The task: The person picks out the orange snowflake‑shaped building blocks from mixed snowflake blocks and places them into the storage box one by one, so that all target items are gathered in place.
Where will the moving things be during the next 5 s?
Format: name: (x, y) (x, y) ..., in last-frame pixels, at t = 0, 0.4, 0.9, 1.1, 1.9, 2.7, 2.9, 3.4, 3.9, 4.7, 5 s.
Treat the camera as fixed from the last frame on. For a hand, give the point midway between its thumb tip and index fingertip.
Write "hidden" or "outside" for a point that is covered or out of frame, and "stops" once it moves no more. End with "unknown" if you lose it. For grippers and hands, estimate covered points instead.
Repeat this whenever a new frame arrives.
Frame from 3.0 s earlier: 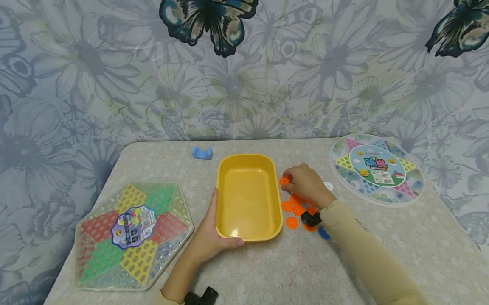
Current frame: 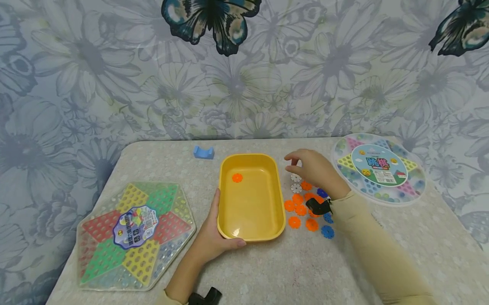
orange snowflake block: (306, 186) (306, 185) (306, 184) (306, 184) (305, 184) (261, 168) (242, 171) (233, 187) (234, 189) stops
right hand: (278, 166) (298, 184) (300, 187) (300, 187) (299, 185) (255, 170) (237, 174) (229, 191) (231, 193) (231, 190) (243, 172)

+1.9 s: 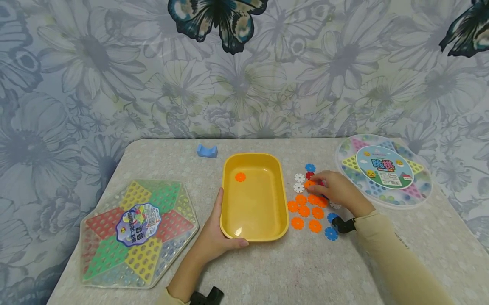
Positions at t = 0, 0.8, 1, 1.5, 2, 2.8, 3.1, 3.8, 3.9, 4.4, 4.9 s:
orange snowflake block: (309, 185) (265, 168) (246, 171) (237, 186) (237, 189) stops
right hand: (303, 186) (259, 170) (241, 174) (233, 190) (235, 193) (234, 189) (247, 172) (301, 189) (302, 193) (304, 200) (303, 200)

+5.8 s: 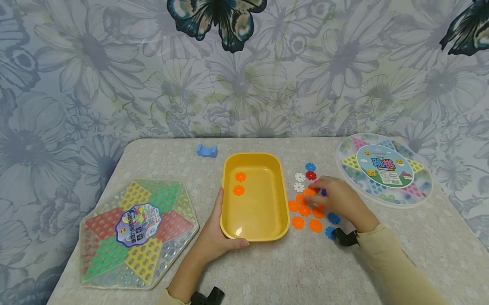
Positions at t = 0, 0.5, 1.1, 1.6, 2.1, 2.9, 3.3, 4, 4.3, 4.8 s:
orange snowflake block: (309, 193) (280, 180) (251, 197) (243, 203) (237, 206) stops
right hand: (300, 195) (272, 185) (244, 200) (235, 207) (229, 210) (228, 207) (235, 206) (302, 196) (314, 200) (315, 204)

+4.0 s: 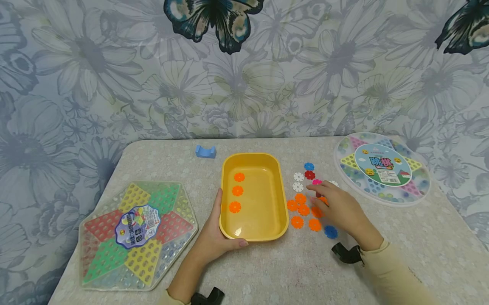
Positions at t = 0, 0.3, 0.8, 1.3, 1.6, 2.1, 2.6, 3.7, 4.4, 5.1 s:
orange snowflake block: (323, 201) (323, 201) (321, 201) (322, 202) (322, 203) (313, 194) (271, 192) (232, 222) (233, 219) (234, 219)
right hand: (301, 195) (313, 200) (313, 204) (314, 204) (315, 205) (305, 196) (265, 196) (229, 228) (230, 223) (260, 192)

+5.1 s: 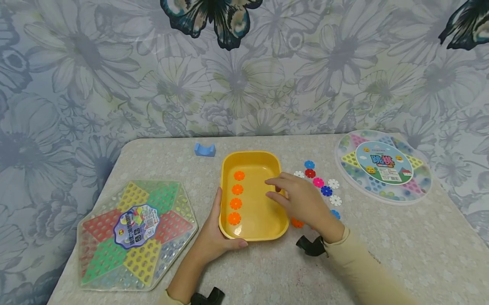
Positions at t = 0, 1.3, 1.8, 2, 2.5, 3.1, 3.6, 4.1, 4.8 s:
orange snowflake block: hidden (300, 196) (300, 197) (300, 189) (270, 190) (245, 223) (240, 231) stops
right hand: (260, 192) (292, 198) (292, 199) (293, 192) (264, 193) (239, 226) (236, 233) (245, 212) (284, 196)

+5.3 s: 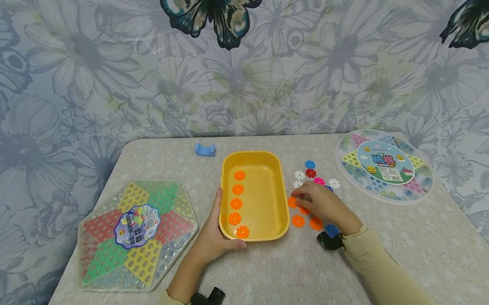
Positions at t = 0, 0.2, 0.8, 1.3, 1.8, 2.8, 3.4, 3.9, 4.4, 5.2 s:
orange snowflake block: (293, 202) (294, 203) (294, 204) (297, 195) (285, 166) (259, 172) stops
right hand: (286, 202) (285, 205) (284, 207) (288, 197) (278, 170) (254, 178) (253, 180) (257, 169) (286, 188) (296, 208)

